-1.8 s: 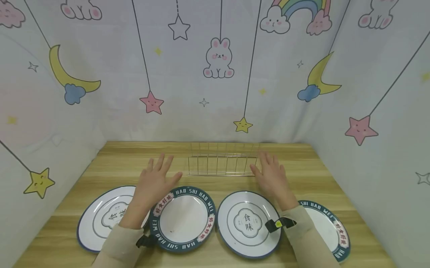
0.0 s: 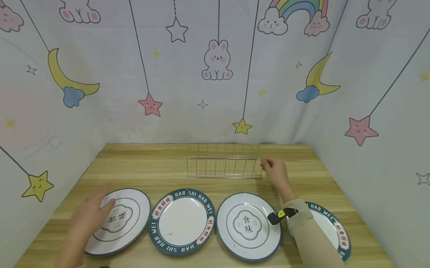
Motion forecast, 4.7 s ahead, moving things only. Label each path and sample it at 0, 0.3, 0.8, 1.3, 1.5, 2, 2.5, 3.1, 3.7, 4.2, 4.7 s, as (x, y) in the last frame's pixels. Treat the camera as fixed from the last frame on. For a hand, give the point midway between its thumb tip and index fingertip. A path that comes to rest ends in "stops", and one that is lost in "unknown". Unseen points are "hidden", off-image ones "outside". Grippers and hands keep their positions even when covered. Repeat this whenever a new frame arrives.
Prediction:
white plate with thin blue rim and flower emblem: (115, 220) (115, 220) (114, 221) (114, 219) (114, 219) (116, 215) (117, 210) (118, 200) (123, 180) (136, 171) (144, 164)
left hand: (112, 188) (105, 195) (100, 208) (96, 206) (93, 205) (90, 204) (86, 206) (88, 195) (95, 179) (110, 171) (120, 164)

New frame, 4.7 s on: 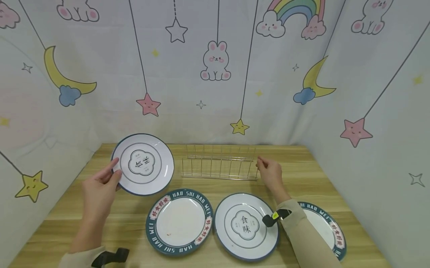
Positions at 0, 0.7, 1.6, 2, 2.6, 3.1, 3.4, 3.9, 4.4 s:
white plate with thin blue rim and flower emblem: (142, 164) (152, 157) (160, 151) (163, 151) (170, 148) (172, 147) (174, 145) (177, 143) (180, 143)
left hand: (118, 163) (129, 156) (138, 149) (142, 149) (151, 146) (156, 145) (158, 144) (163, 142) (167, 140)

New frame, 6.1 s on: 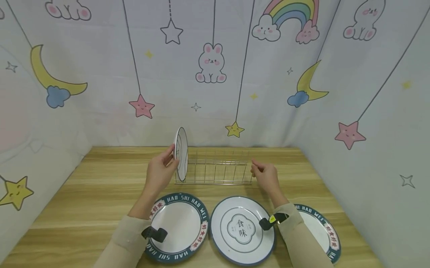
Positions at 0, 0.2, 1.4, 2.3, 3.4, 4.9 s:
left hand: (174, 151) (173, 153) (155, 183) (156, 204) (156, 210) (149, 204)

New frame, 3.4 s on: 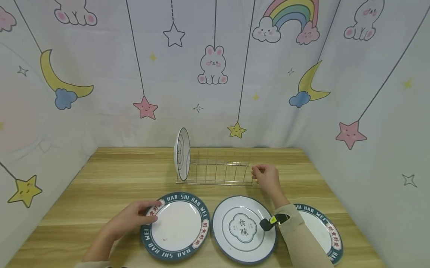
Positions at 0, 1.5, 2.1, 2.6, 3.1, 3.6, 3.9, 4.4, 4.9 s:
white plate with lettered teal rim: (175, 226) (173, 219) (174, 209) (177, 198) (179, 186) (181, 177) (182, 171) (182, 164) (183, 158)
left hand: (159, 208) (153, 202) (151, 194) (151, 185) (152, 176) (153, 168) (154, 164) (157, 159) (161, 154)

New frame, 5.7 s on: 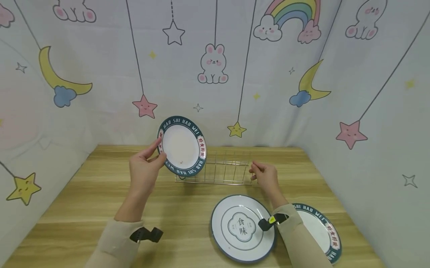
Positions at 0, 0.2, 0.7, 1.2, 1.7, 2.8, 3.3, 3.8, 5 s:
white plate with lettered teal rim: (181, 147) (182, 144) (181, 139) (183, 139) (185, 137) (188, 139) (189, 158) (189, 156) (191, 153)
left hand: (161, 145) (163, 143) (163, 139) (165, 137) (167, 132) (177, 135) (180, 144) (180, 145) (185, 150)

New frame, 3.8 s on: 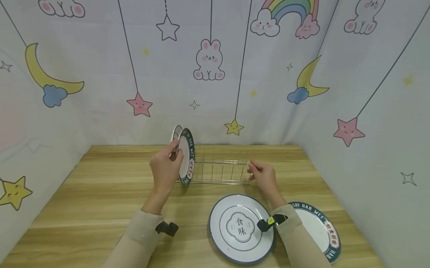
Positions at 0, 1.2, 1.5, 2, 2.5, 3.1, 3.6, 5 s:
left hand: (177, 144) (181, 150) (181, 151) (180, 154) (188, 164) (198, 176) (205, 185) (217, 212)

